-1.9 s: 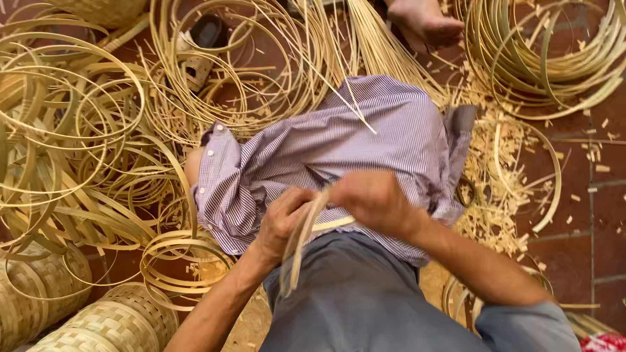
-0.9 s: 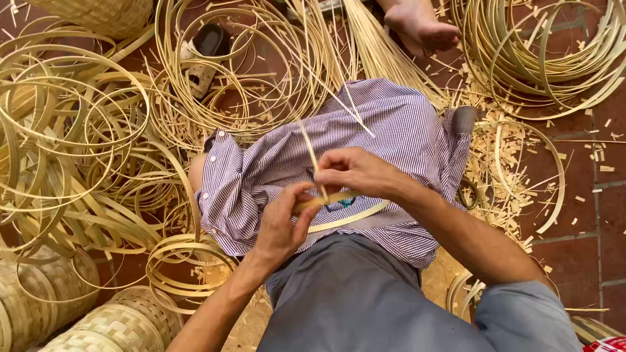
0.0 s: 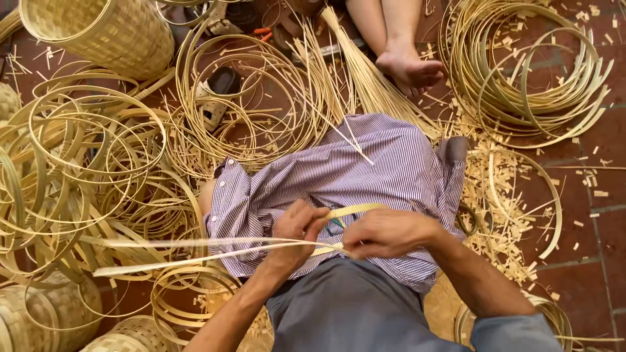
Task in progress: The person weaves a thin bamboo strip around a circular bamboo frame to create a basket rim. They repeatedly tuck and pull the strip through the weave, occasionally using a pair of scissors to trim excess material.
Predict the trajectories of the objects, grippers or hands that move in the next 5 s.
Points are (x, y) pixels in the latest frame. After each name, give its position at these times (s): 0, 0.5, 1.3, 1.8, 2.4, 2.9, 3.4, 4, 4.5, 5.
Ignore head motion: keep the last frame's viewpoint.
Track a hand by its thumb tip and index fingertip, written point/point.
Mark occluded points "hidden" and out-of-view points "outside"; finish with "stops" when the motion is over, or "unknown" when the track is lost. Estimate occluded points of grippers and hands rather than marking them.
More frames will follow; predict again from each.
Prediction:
bamboo hoop: (342, 227) (331, 217) (338, 232) (346, 225) (337, 227) (332, 236) (310, 233) (307, 234) (349, 216) (317, 233)
thin bamboo binding strip: (220, 249) (351, 136) (342, 138) (355, 154) (323, 173) (341, 265) (284, 175) (293, 172) (306, 222) (304, 236)
left hand: (322, 219)/(321, 210) (308, 201)/(308, 197) (321, 224)/(323, 217) (318, 230)/(320, 217) (321, 227)/(321, 217) (323, 227)/(321, 219) (320, 218)/(321, 221) (312, 218)/(315, 208) (328, 212)/(326, 194) (320, 201)/(323, 204)
right hand: (358, 256)/(364, 249) (366, 163)/(360, 168) (368, 156)/(369, 156) (352, 195)/(350, 190) (333, 211)/(332, 187) (323, 218)/(323, 214) (323, 220)/(314, 209) (319, 208)/(315, 196) (319, 191)/(329, 198) (315, 212)/(315, 200)

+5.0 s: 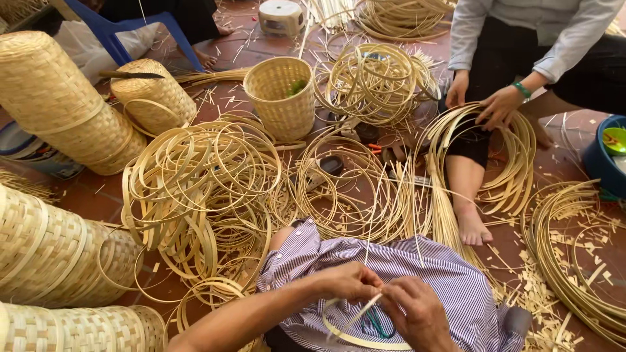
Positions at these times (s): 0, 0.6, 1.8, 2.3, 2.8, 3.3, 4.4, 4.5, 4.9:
bamboo hoop: (367, 323) (358, 316) (405, 342) outside outside (326, 338) (298, 323) stops
thin bamboo binding strip: (354, 318) (372, 293) (412, 301) outside outside (372, 269) (367, 265) stops
green-handled scissors: (377, 320) (377, 320) (377, 320) (377, 320) (377, 320) (369, 315) (362, 314) stops
left hand: (381, 296)/(381, 300) (376, 290)/(378, 293) (383, 273)/(387, 267) (381, 309)/(383, 307) (365, 298)/(366, 315) (345, 280)/(350, 275) (336, 279)/(340, 278) stops
right hand: (378, 301)/(383, 291) (377, 304)/(381, 288) (405, 274)/(401, 269) (407, 314)/(413, 309) (397, 331)/(400, 321) (373, 336)/(381, 324) (364, 336)/(368, 305) stops

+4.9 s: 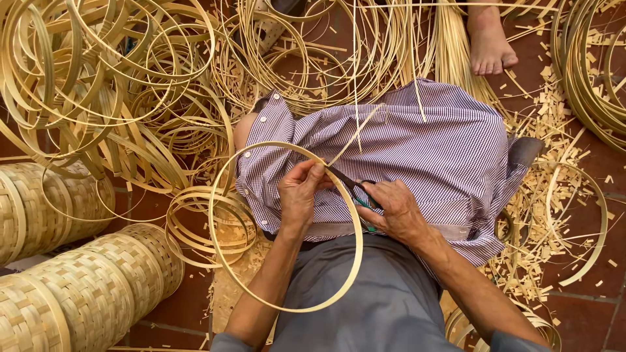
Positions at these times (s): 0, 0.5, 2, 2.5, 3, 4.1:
bamboo hoop: (286, 227) (352, 203) (170, 262) stops
curved flat bamboo strip: hidden hidden (229, 144) (332, 205) (315, 237) (335, 236)
left hand: (319, 165)/(324, 160) (302, 179)/(302, 163) (228, 169)/(230, 164) (282, 236)/(282, 230) (252, 222)/(253, 207) (314, 227)/(323, 213)
right hand: (357, 212)/(362, 186) (421, 131)/(397, 128) (370, 125)/(360, 117) (400, 77)/(389, 77) (355, 187)/(343, 169) (344, 225)/(335, 211)

